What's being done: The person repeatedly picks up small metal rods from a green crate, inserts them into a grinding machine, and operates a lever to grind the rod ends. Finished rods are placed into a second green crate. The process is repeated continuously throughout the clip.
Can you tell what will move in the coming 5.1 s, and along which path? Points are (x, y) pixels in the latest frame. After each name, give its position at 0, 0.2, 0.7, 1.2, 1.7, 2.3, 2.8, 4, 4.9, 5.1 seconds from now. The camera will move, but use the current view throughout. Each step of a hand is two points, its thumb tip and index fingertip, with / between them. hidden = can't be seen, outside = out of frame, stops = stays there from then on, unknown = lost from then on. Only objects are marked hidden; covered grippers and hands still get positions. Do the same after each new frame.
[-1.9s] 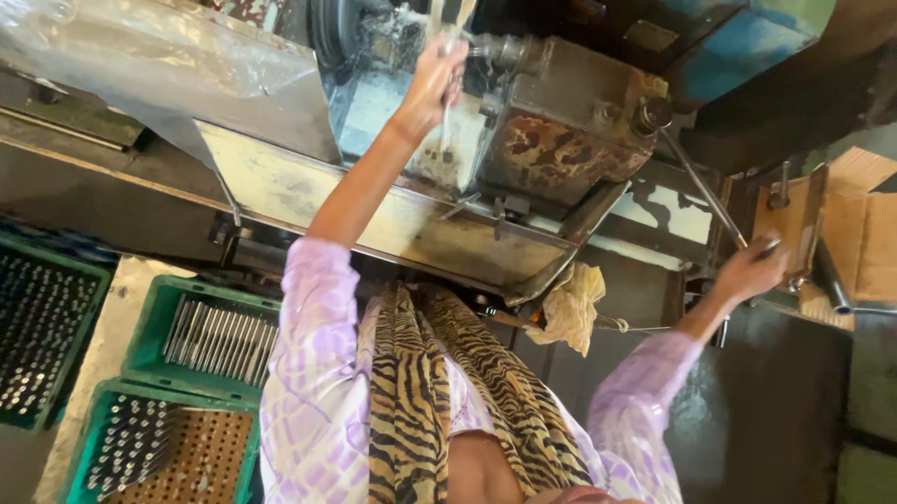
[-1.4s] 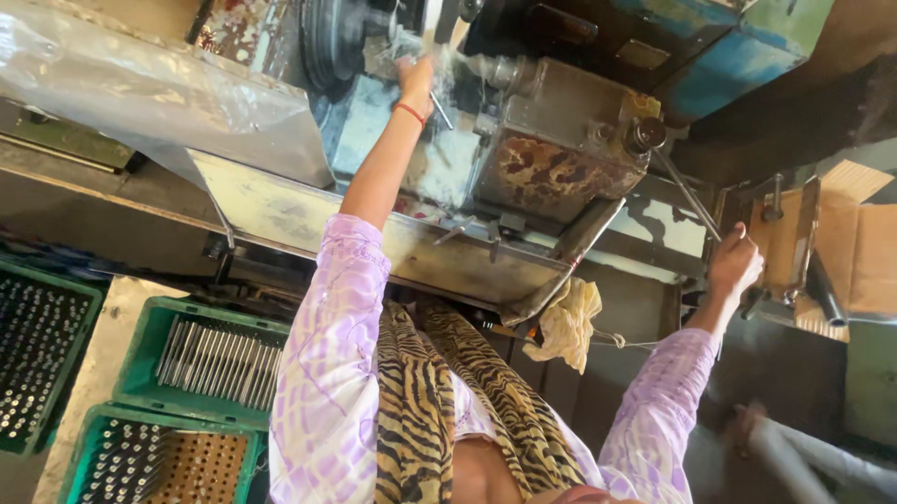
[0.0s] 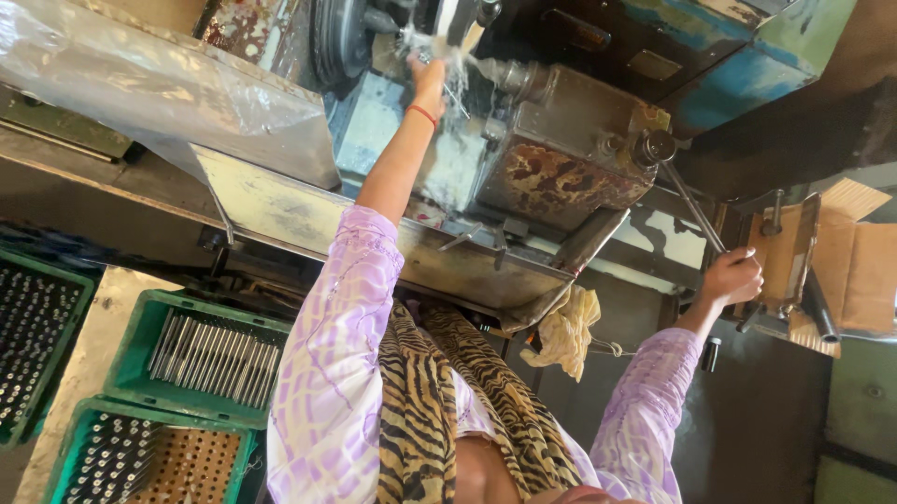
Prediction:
long metal tailstock lever: (694, 207) (695, 207) (695, 205) (697, 203) (696, 202) (692, 207) (696, 225) stops
small steel rod: (451, 95) (450, 90) (451, 86) (458, 50) (444, 53) (441, 40) (436, 51) hidden hidden hidden
small steel rod: (447, 53) (447, 53) (443, 61) (471, 56) (457, 57) (427, 48) (437, 50) (196, 341) (190, 363) (222, 344)
metal ring clamp with screw handle: hidden hidden (427, 50) (431, 19) (418, 26) (406, 24) hidden hidden hidden hidden
metal ring clamp with screw handle: (411, 36) (411, 36) (419, 34) (444, 26) (431, 30) (394, 35) (402, 6) (211, 331) (201, 353) (225, 335)
left hand: (455, 44)/(421, 28) (453, 46)/(428, 24) (455, 36)/(437, 25) (474, 21)/(451, 4) (459, 29)/(433, 14) (443, 17)/(403, 4) outside/(417, 9) (122, 381)/(135, 404) (88, 413)/(117, 429) (145, 404)/(144, 405)
right hand: (760, 235)/(736, 255) (760, 235)/(739, 253) (755, 236)/(738, 257) (766, 229)/(748, 250) (766, 230)/(742, 251) (741, 240)/(730, 258) (603, 361)/(585, 351) (149, 381)/(156, 391) (110, 426)/(115, 415) (127, 419)/(134, 408)

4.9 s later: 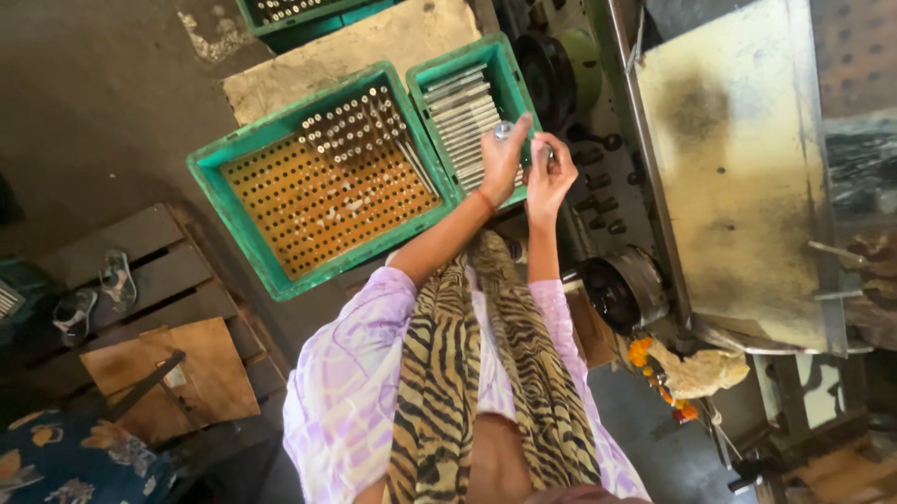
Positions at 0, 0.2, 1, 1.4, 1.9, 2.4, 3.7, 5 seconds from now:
small steel rod: (502, 134) (528, 144) hidden hidden hidden hidden hidden hidden
small steel rod: hidden hidden (411, 171) (402, 163) (554, 219) (556, 245) (570, 286) (488, 246)
metal ring clamp with screw handle: (516, 136) (544, 142) (585, 256) (565, 244) (576, 226) (575, 250) (584, 291) (518, 214)
left hand: (532, 113)/(516, 140) (554, 145)/(535, 142) (413, 142)/(409, 138) (420, 142)/(422, 151) (560, 230)/(578, 202) (569, 252)/(581, 230) (599, 306)/(598, 291) (525, 204)/(515, 211)
right hand: (542, 138)/(539, 132) (563, 147)/(562, 142) (594, 268)/(593, 263) (570, 258)/(573, 252) (583, 253)/(585, 241) (587, 278)/(580, 265) (591, 317)/(587, 307) (549, 301)/(551, 302)

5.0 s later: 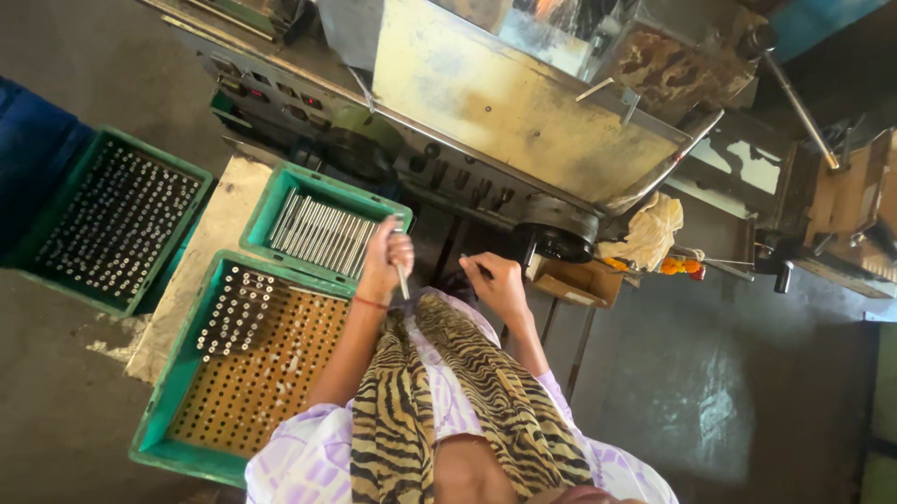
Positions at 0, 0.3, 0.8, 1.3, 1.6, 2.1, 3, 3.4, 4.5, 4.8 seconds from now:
long metal tailstock lever: (800, 109) (800, 109) (800, 109) (815, 68) (813, 73) (809, 74) (808, 73) (803, 77) (812, 66) (812, 67)
small steel rod: (401, 269) (349, 254) (431, 170) (591, 22) outside outside outside outside outside outside
metal ring clamp with screw handle: (398, 228) (334, 227) (438, 115) outside hidden hidden hidden hidden outside outside
left hand: (395, 217)/(394, 228) (324, 212)/(329, 232) (432, 112)/(428, 125) outside outside outside outside outside outside outside
right hand: (463, 261)/(468, 260) (492, 240)/(496, 241) (588, 137)/(590, 141) (872, 68)/(868, 77) (876, 69)/(857, 98) (873, 71)/(851, 107) (875, 74)/(850, 106) (863, 82)/(841, 112) (886, 67)/(859, 97) (886, 66)/(862, 95)

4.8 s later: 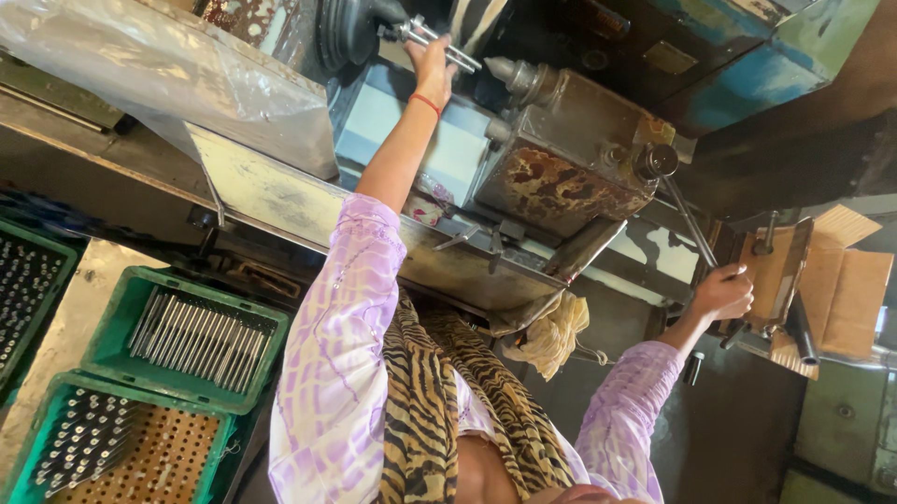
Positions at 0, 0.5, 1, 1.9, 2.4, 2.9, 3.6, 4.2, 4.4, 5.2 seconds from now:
long metal tailstock lever: (690, 223) (686, 227) (685, 236) (686, 243) stops
small steel rod: (437, 52) (436, 49) (433, 52) (409, 158) (234, 308) (170, 371) (139, 410) (198, 367) (132, 366) hidden
metal ring clamp with screw handle: (404, 32) (403, 32) (401, 37) (390, 110) (217, 291) (171, 384) (134, 420) (170, 364) (219, 361) (306, 406)
metal ring clamp with screw handle: (418, 25) (415, 22) (413, 30) (394, 53) hidden hidden hidden hidden hidden hidden
left hand: (451, 20)/(417, 8) (444, 17)/(414, 4) (444, 15)/(416, 4) (384, 120)/(400, 125) (222, 309)/(224, 321) (149, 396)/(149, 420) (103, 444)/(100, 471) (161, 409)/(161, 404) (114, 403)/(81, 388) (59, 473)/(78, 463)
right hand: (755, 252)/(733, 272) (726, 261)/(713, 281) (730, 273)/(712, 290) (521, 374)/(513, 378) (493, 387)/(487, 387) (191, 412)/(186, 419) (141, 432)/(131, 433) (163, 401)/(167, 389) (216, 402)/(219, 388) (303, 441)/(305, 429)

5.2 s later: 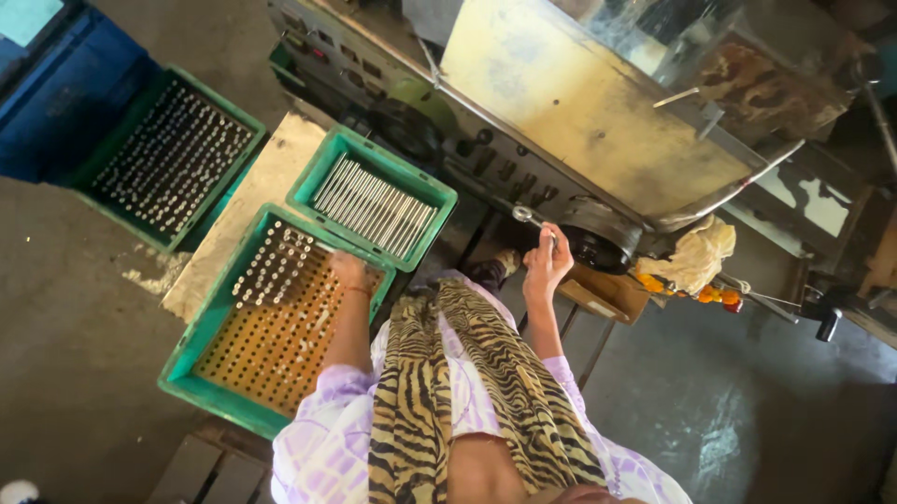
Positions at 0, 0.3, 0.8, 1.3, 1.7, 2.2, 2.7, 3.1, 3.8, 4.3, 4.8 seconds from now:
small steel rod: (331, 252) (359, 219) (473, 235) (478, 238) (469, 250) (499, 230) (492, 253) (489, 251) (393, 241) (450, 195) (594, 102)
metal ring clamp with screw handle: (531, 218) (523, 217) (496, 202) (497, 231) (504, 216) (519, 221) (526, 226) (520, 224) (378, 211) (443, 158) (635, 56)
left hand: (326, 233)/(335, 233) (366, 205)/(369, 210) (493, 209)/(491, 192) (504, 245)/(497, 225) (512, 214)/(504, 216) (536, 223)/(525, 217) (538, 220)/(526, 221) (529, 218)/(519, 222) (376, 200)/(383, 214) (439, 144)/(447, 157) (633, 50)/(629, 55)
right hand: (546, 231)/(543, 226) (535, 226)/(535, 220) (517, 215)/(518, 206) (526, 220)/(515, 239) (522, 221)/(528, 218) (543, 234)/(539, 226) (547, 252)/(549, 258) (545, 244)/(538, 254) (516, 264)/(527, 277) (565, 205)/(571, 218) (820, 133)/(817, 144)

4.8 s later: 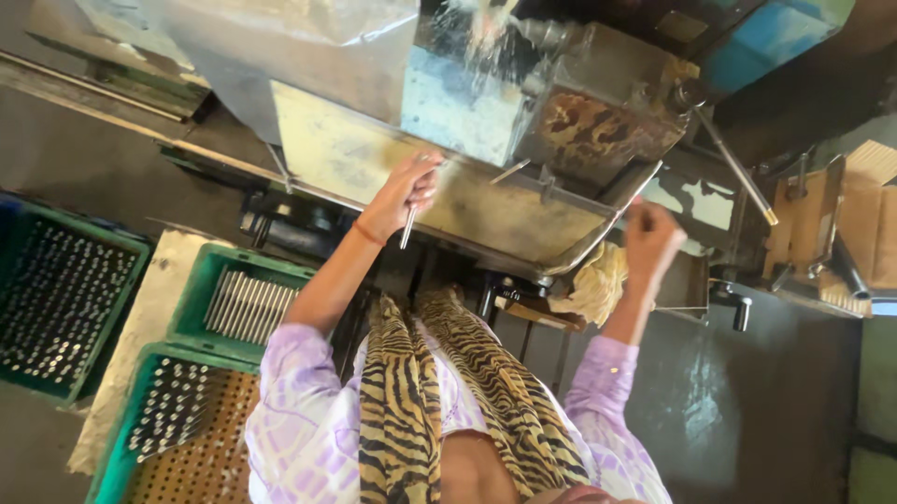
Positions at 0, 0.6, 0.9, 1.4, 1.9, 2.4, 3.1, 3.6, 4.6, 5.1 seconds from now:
small steel rod: (491, 17) (491, 17) (491, 17) (491, 17) (491, 17) (486, 22) (502, 18) (494, 22) (475, 34) (469, 20)
small steel rod: (411, 217) (516, 50) (514, 43) (507, 48) (503, 43) (511, 30) outside (518, 2) (498, 8) outside
metal ring clamp with screw handle: (437, 165) hidden hidden hidden hidden hidden outside outside outside outside
metal ring clamp with screw handle: hidden outside outside outside outside outside outside outside (457, 3) outside
left hand: (432, 161)/(432, 165) outside outside outside outside outside outside outside outside outside
right hand: (635, 202)/(637, 209) (790, 151)/(786, 172) (796, 148)/(778, 181) (794, 152)/(778, 179) (792, 153)/(770, 183) (788, 157)/(774, 184) (798, 153)/(778, 177) (799, 151)/(777, 177) (798, 151)/(780, 174) (791, 152)/(774, 178)

